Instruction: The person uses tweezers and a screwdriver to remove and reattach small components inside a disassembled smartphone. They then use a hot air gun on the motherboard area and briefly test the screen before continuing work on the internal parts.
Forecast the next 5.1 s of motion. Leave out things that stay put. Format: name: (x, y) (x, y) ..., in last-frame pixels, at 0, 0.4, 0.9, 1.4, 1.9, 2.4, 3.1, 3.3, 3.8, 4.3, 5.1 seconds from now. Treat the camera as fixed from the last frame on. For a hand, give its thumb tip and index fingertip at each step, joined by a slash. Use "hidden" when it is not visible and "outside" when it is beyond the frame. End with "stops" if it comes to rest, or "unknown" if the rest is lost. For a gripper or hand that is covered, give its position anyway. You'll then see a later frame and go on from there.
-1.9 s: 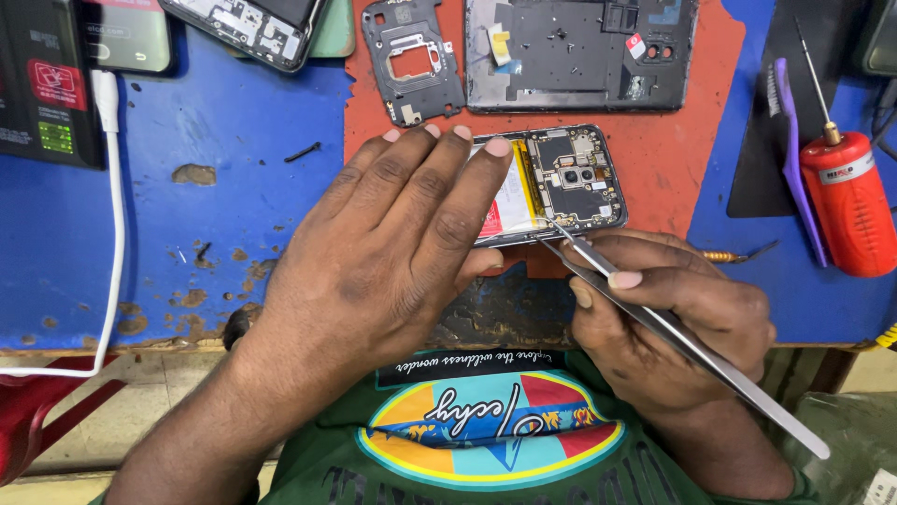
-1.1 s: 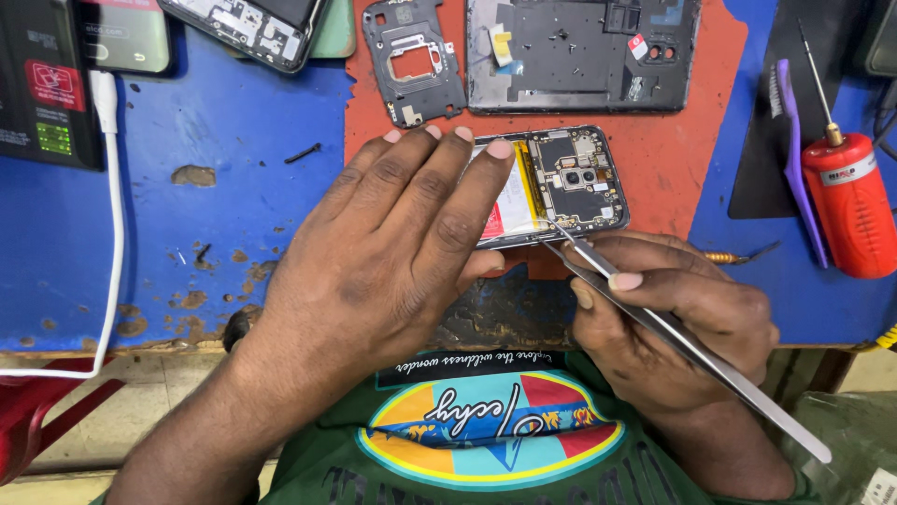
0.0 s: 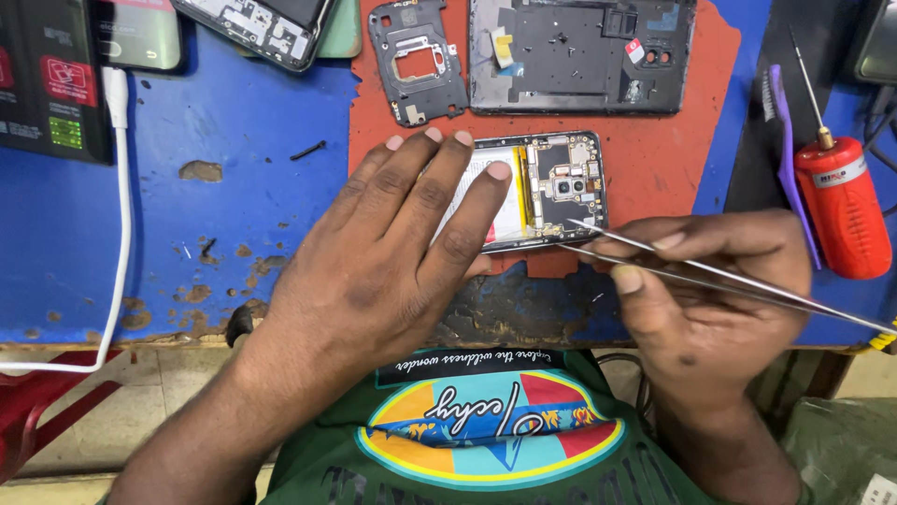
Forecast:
metal tweezers: (729, 283) (739, 315) (736, 317) (786, 290) (867, 314) (860, 266) (850, 198) stops
small wooden sliver: hidden hidden hidden (637, 281) (637, 281) (637, 281) (637, 281) (637, 281) hidden hidden (652, 308)
left hand: (485, 261)/(494, 162) (475, 260)/(501, 163) (488, 248)/(518, 153) (489, 250)/(523, 147) (489, 245)/(528, 166) (582, 339)/(619, 299) (586, 332)/(615, 292) (578, 327)/(614, 291) (585, 324)/(606, 297) (584, 321)/(608, 292) (652, 328)/(681, 293)
right hand: (624, 256)/(685, 240) (636, 281)/(701, 271) (613, 290)/(670, 273) (706, 276)/(760, 262) (763, 300)/(789, 300) (772, 293)/(822, 275) (710, 273)/(739, 260) (657, 290)/(671, 264) (628, 307)/(651, 277) (608, 321)/(635, 298) (673, 300)/(656, 305)

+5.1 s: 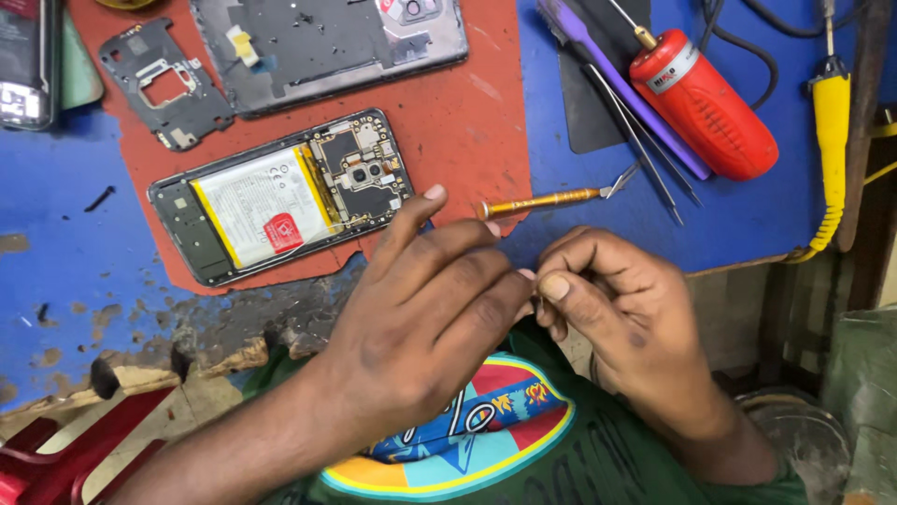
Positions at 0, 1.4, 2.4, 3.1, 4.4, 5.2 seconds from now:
gold precision screwdriver: (544, 201) (544, 201) (563, 191) (565, 149) stops
small scalpel blade: (621, 181) (621, 181) hidden (573, 286) hidden (538, 274)
small wooden sliver: (537, 292) (507, 293) (524, 266) (524, 266) (519, 263) (620, 213)
left hand: (508, 318)/(517, 278) (489, 294)/(490, 276) (491, 306)/(501, 280) (493, 320)/(510, 274) (494, 312)/(509, 267) (506, 333)/(518, 280)
right hand: (554, 280)/(543, 288) (575, 262)/(564, 254) (648, 183)/(654, 182) (602, 277)/(600, 260) (536, 297)/(543, 267) (550, 292)/(559, 270)

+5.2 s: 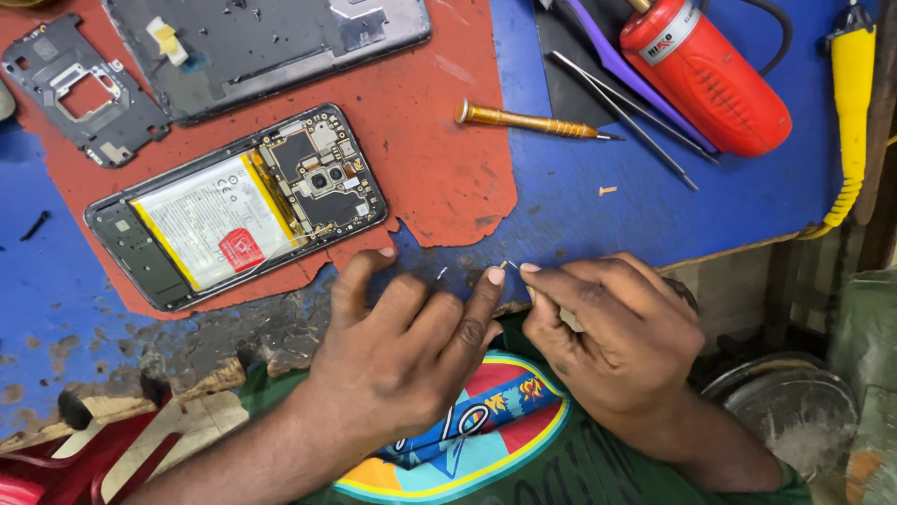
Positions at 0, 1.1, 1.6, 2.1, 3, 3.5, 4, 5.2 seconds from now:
metal tweezers: (631, 118) (631, 118) (631, 118) (631, 118) (739, 144) (636, 215) (632, 212) (471, 343)
small scalpel blade: (516, 267) hidden (508, 272) (574, 230) (558, 239) stops
left hand: (486, 331)/(495, 274) (481, 322)/(488, 271) (473, 324)/(486, 267) (457, 321)/(475, 283) (465, 344)/(489, 297) (480, 349)/(495, 294) (488, 331)/(500, 292) (312, 326)/(301, 286)
right hand: (532, 284)/(537, 262) (517, 293)/(521, 268) (529, 295)/(528, 275) (613, 248)/(603, 232) (671, 227)/(688, 183) (580, 259)/(605, 214) (578, 257)/(604, 215) (409, 311)/(412, 311)

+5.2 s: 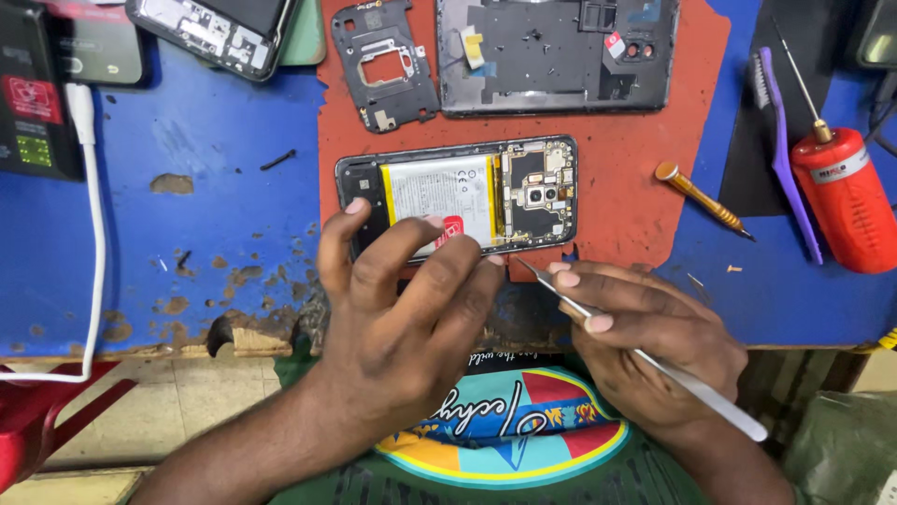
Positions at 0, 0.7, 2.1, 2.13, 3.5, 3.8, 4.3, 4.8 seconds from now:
metal tweezers: (639, 351) (635, 348) (724, 305) (730, 301) (674, 358) (664, 365) (657, 367) (653, 372)
left hand: (478, 302)/(487, 263) (483, 302)/(498, 264) (470, 298)/(490, 255) (466, 293)/(486, 247) (476, 278)/(475, 195) stops
right hand: (566, 310)/(604, 311) (567, 309)/(592, 302) (634, 285)/(658, 276) (641, 285)/(665, 276) (564, 311)/(592, 302) (560, 315)/(585, 312) stops

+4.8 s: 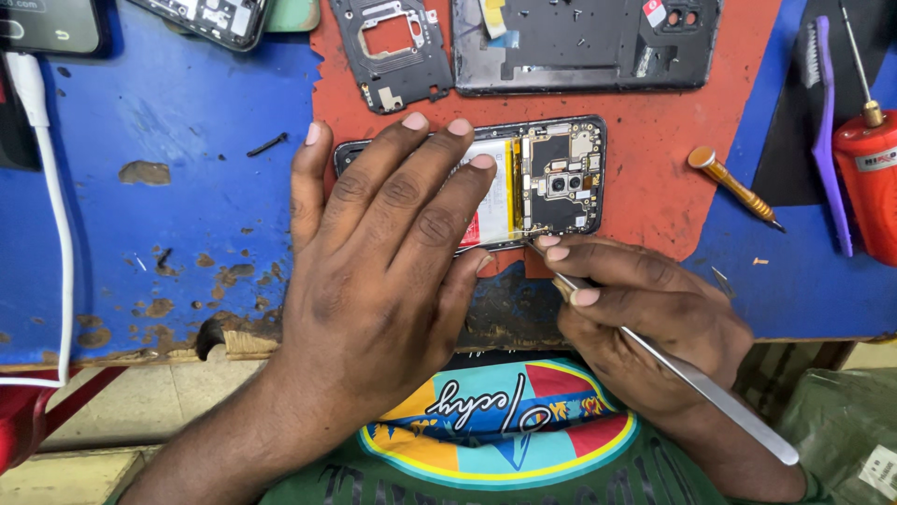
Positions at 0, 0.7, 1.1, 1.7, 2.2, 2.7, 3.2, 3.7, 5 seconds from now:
metal tweezers: (662, 356) (666, 352) (659, 357) (679, 344) (661, 351) (755, 305) (772, 304) (761, 306) outside
left hand: (473, 257)/(477, 166) (472, 256)/(475, 166) (472, 257)/(478, 165) (472, 259)/(475, 164) (472, 259)/(476, 167) (472, 258)/(476, 160) (504, 244)/(536, 116) (493, 233)/(548, 110) (383, 278)/(447, 208)
right hand: (559, 298)/(586, 295) (560, 299)/(588, 297) (553, 296)/(587, 291) (567, 292)/(602, 289) (556, 284)/(589, 288) (650, 266)/(717, 270) (677, 271)/(746, 266) (667, 277)/(732, 271) outside

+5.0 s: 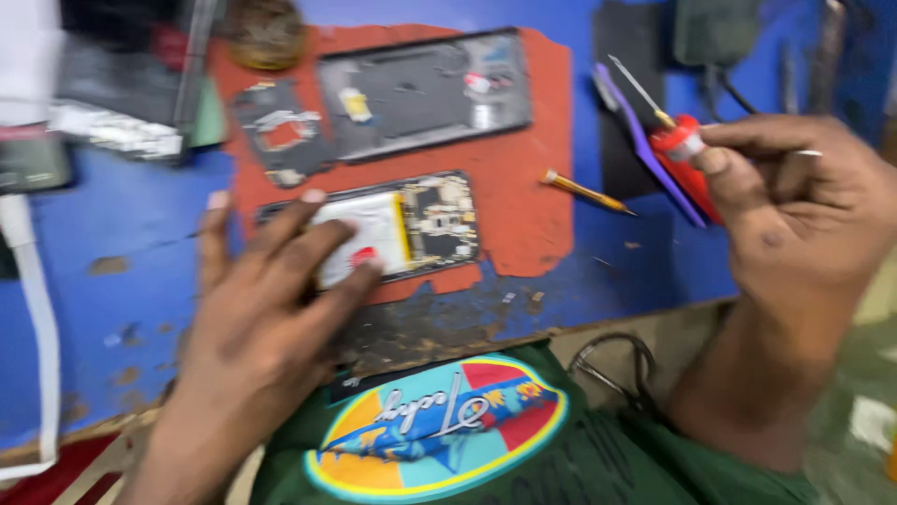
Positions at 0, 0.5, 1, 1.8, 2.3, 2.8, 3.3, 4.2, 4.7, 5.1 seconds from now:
metal tweezers: (806, 153) (706, 251) (577, 269) (528, 340) (518, 328) (512, 324) (516, 334) (452, 323) (505, 311) (464, 342)
left hand: (330, 336)/(367, 270) (221, 253)/(230, 240) (185, 258)/(159, 248) (406, 315)/(390, 298) (397, 311)/(385, 298) (415, 325)/(406, 318) (401, 319)/(393, 304) (378, 337)/(390, 291) (393, 333)/(405, 276) (391, 329)/(403, 274)
right hand: (715, 154)/(724, 138) (671, 243)/(675, 232) (535, 243)/(545, 235) (460, 312)/(463, 287) (458, 305)/(466, 290) (454, 306)/(463, 292) (458, 299)/(466, 285) (437, 287)/(436, 262) (476, 268)/(470, 246) (465, 302)/(438, 265)

